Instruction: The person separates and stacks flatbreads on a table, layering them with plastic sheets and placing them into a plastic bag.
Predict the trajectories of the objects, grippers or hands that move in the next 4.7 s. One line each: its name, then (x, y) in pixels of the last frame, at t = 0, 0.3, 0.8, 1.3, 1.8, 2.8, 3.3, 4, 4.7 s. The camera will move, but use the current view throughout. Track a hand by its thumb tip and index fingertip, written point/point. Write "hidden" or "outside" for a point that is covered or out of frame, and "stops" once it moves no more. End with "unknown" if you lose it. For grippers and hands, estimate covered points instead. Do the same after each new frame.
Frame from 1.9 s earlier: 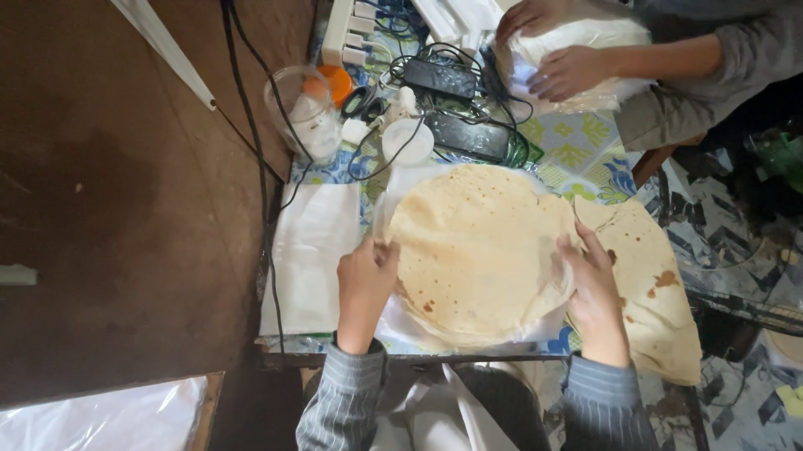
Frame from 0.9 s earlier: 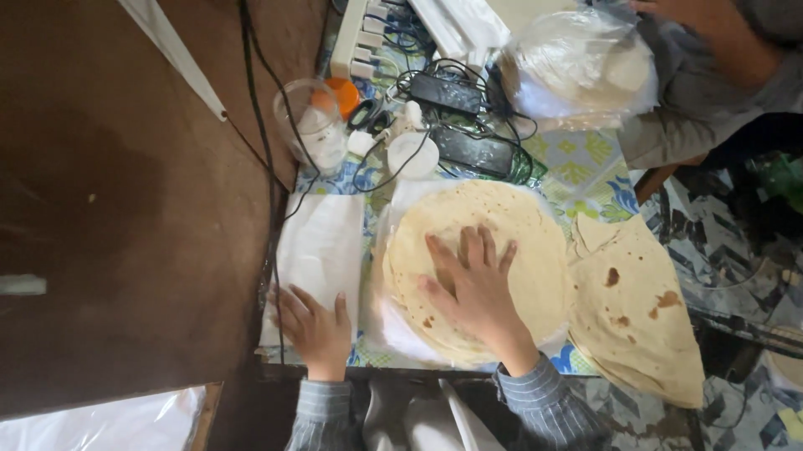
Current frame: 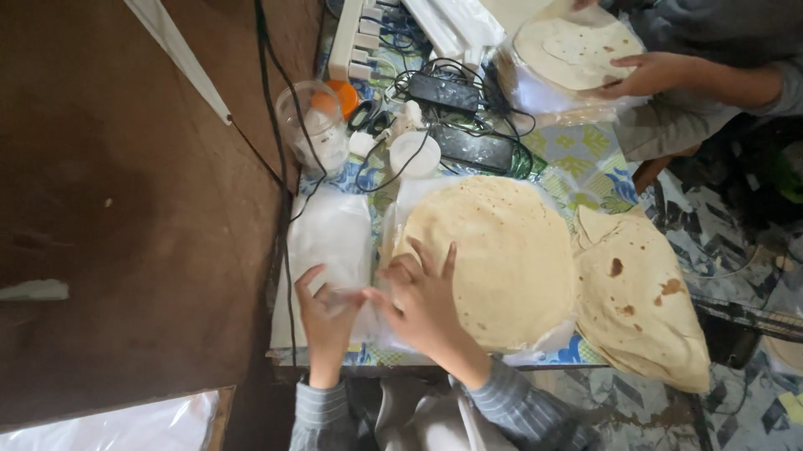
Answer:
clear plastic sheet: (333, 266) (340, 272) (391, 253) (463, 266) (467, 254) (471, 257) (473, 266) (474, 266) (494, 257)
left hand: (360, 293)/(324, 264) (371, 301)/(350, 279) (372, 301)/(371, 280) (346, 291)/(349, 264) (382, 248)/(371, 257) (430, 266)/(406, 253) (400, 283)/(391, 266) (406, 292)/(395, 273) (481, 258)/(424, 214)
right hand: (371, 294)/(381, 278) (377, 283)/(378, 278) (413, 254)/(403, 249) (583, 262)/(564, 245) (532, 221)/(512, 213) (542, 269)/(572, 223) (557, 301)/(559, 261) (565, 303)/(569, 266) (579, 271)/(613, 249)

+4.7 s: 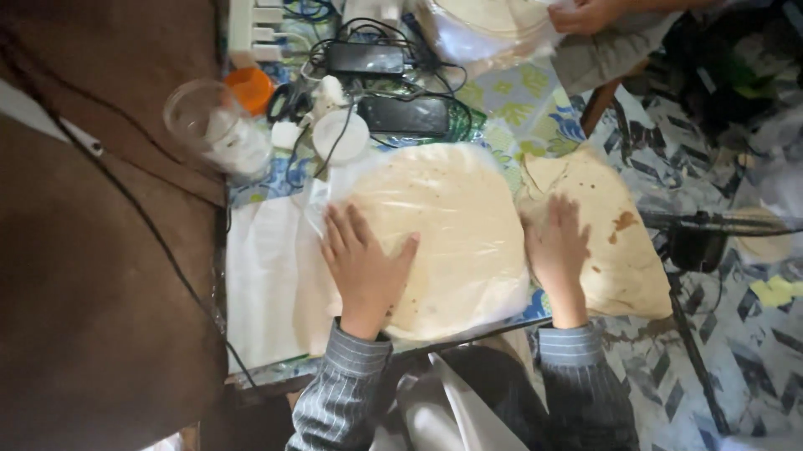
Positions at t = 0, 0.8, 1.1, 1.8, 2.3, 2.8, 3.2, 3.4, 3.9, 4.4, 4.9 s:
bunch of brown-spotted flatbreads: (607, 236) (589, 241) (588, 242) (587, 240) (614, 239) (608, 233) (603, 230) (608, 224) (611, 227) (609, 234) (602, 227)
left hand: (416, 238)/(348, 205) (404, 240)/(371, 210) (400, 239)/(378, 219) (400, 241)/(380, 222) stops
right hand: (526, 225)/(556, 196) (589, 234)/(589, 229) (597, 235)/(604, 220) (575, 194)/(568, 190) (652, 215)/(653, 204) (598, 210)/(605, 194) (605, 178)/(596, 168) (622, 179)/(617, 169) (614, 184)/(613, 166) (611, 217)/(613, 203) (620, 191)/(621, 189)

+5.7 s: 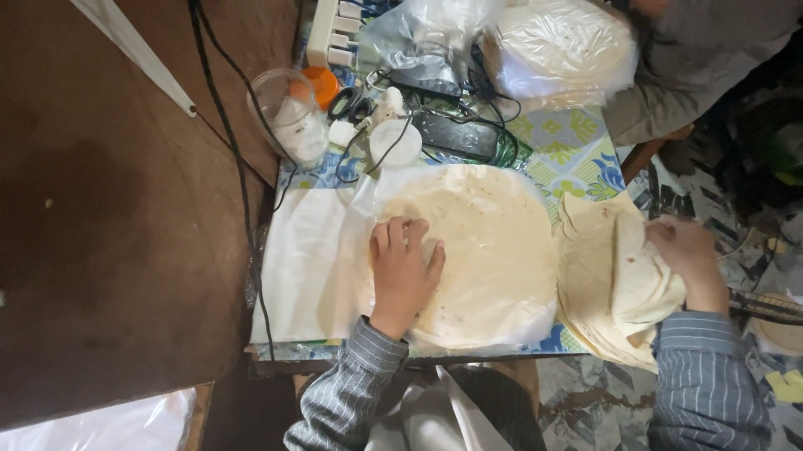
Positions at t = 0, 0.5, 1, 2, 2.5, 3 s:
bunch of brown-spotted flatbreads: (644, 276) (637, 275) (643, 273) (633, 282) (616, 289) (614, 263)
left hand: (439, 247)/(426, 224) (439, 247)/(426, 225) (440, 247)/(425, 225) (440, 247)/(425, 225) (446, 245)/(426, 223) (646, 325)/(622, 270)
right hand: (649, 226)/(653, 226) (641, 223)/(638, 217) (642, 217)/(647, 221) (641, 244)/(641, 236) (587, 263)/(588, 255) (618, 271)/(597, 261)

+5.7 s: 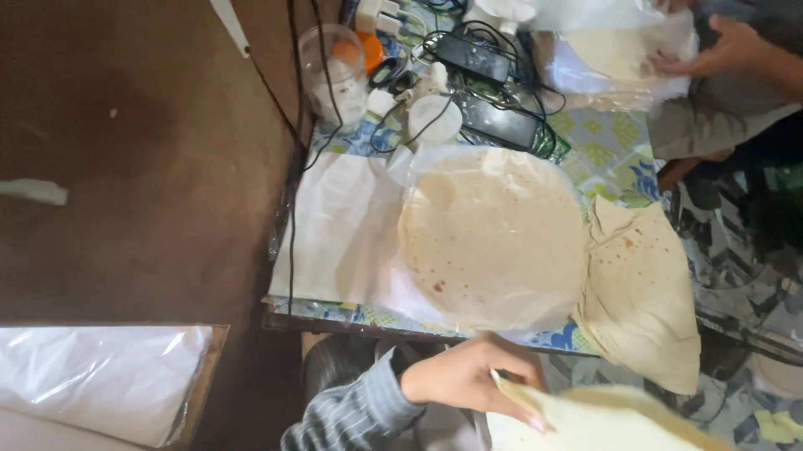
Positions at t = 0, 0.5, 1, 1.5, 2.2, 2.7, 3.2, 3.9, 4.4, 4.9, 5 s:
bunch of brown-spotted flatbreads: (602, 422) (590, 322) (483, 240) (486, 236) (479, 239) (483, 236) (475, 235) (484, 238) stops
clear plastic sheet: (329, 232) (329, 232) (329, 232) (329, 232) (329, 232) (329, 232) (329, 232) (329, 232) (329, 232) (368, 205) (400, 219)
left hand: (534, 420)/(541, 397) (452, 290)/(459, 275) (414, 209)/(404, 211) (411, 202)/(401, 202) (479, 211)/(466, 167) (494, 227)/(476, 168) (493, 231)/(475, 168) (468, 207)/(461, 176) (394, 229)/(368, 195) (353, 247)/(356, 221) (391, 266)/(398, 231)

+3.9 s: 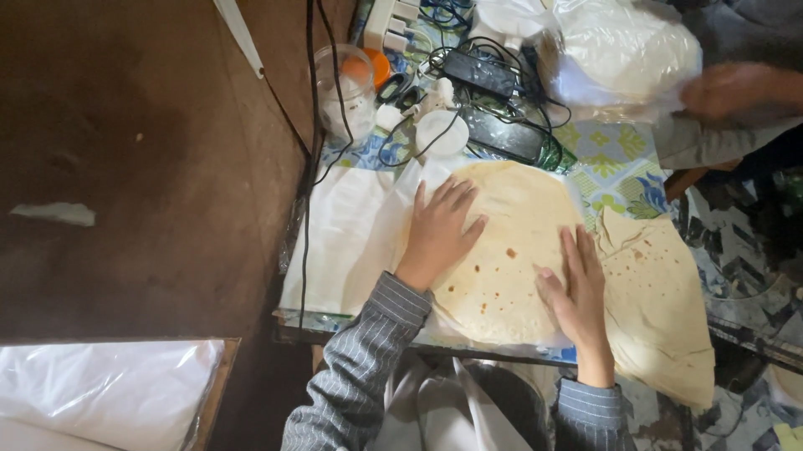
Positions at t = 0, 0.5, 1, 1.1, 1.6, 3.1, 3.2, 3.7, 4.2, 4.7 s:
clear plastic sheet: (339, 241) (339, 241) (382, 219) (416, 234) (481, 327) (492, 258) (496, 256) stops
left hand: (482, 219)/(474, 188) (408, 242)/(382, 208) (367, 261)/(370, 234) (407, 281)/(414, 245) (451, 285)/(433, 238) (427, 241)/(388, 192) (425, 254)/(391, 205) (425, 281)/(398, 225) (418, 292)/(411, 246) (419, 272)/(420, 247)
right hand: (542, 268)/(567, 227) (564, 277)/(578, 242) (546, 285)/(550, 245) (516, 291)/(502, 246) (513, 304)/(491, 245) (574, 260)/(606, 221) (571, 268)/(603, 227) (576, 292)/(588, 253) (568, 299)/(575, 261) (573, 283)/(591, 248)

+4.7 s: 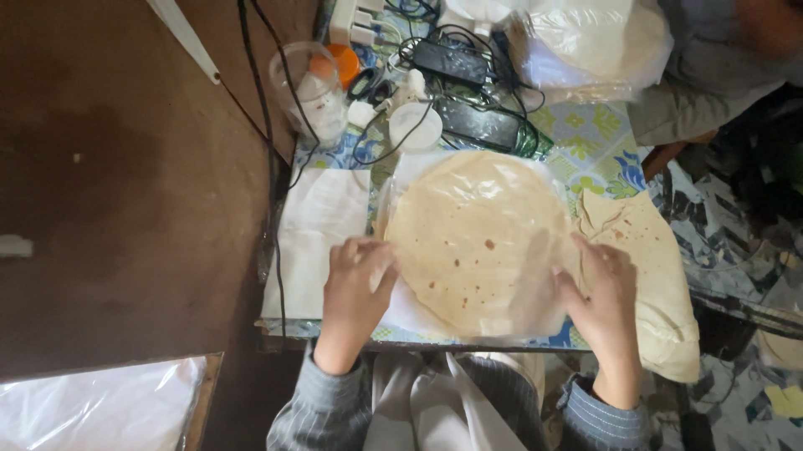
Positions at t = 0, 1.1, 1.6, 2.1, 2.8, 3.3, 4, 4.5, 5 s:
folded speckled flatbread: (652, 278) (652, 278) (652, 278) (652, 278) (639, 279) (635, 280) (633, 280) stops
left hand: (399, 268)/(399, 244) (466, 223)/(437, 170) (420, 201)/(421, 172) (428, 201)/(417, 197) (485, 278)/(481, 267) (486, 281)/(481, 267) stops
right hand: (556, 269)/(571, 233) (497, 239)/(517, 189) (538, 229)/(542, 196) (573, 241)/(586, 218) (609, 267)/(608, 254) (615, 268)/(621, 257) (625, 269)/(629, 249) (596, 261)/(599, 244) (619, 261)/(612, 239)

